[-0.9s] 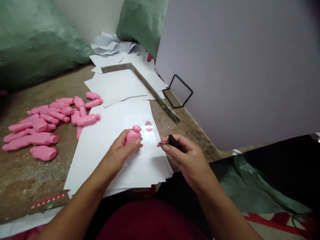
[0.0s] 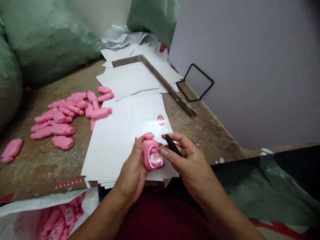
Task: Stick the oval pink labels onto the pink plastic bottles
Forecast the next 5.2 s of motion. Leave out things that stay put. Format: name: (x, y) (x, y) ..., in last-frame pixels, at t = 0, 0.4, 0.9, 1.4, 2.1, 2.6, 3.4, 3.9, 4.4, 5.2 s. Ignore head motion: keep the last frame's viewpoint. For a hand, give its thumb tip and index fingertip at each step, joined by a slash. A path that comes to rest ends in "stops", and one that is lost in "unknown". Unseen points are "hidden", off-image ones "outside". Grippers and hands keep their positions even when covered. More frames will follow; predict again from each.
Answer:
pink plastic bottle: (150, 153) (150, 152) (150, 150) (150, 149) (150, 148) (153, 154) (30, 196) hidden hidden hidden
oval pink label: (155, 157) (154, 156) (153, 154) (153, 153) (152, 154) (154, 156) (33, 199) hidden hidden hidden
black-handled craft tool: (172, 145) (171, 143) (169, 142) (169, 141) (175, 143) (175, 138) (171, 135) (169, 133) (176, 118) (169, 119)
pink plastic bottle: (63, 142) (63, 142) (63, 142) (63, 142) (63, 142) (63, 142) (63, 142) (59, 143) (104, 131) (157, 132)
left hand: (137, 136)/(151, 137) (138, 136)/(152, 136) (140, 136)/(151, 134) (145, 138)/(150, 134) (157, 147)/(152, 135) (156, 143)/(156, 137) (42, 202)/(40, 180) (65, 140)/(69, 138) (107, 135)/(108, 128) (148, 134)/(162, 125)
right hand: (159, 148)/(163, 139) (158, 145)/(163, 137) (156, 145)/(161, 137) (156, 144)/(161, 137) (158, 145)/(163, 147) (162, 138)/(166, 142) unknown

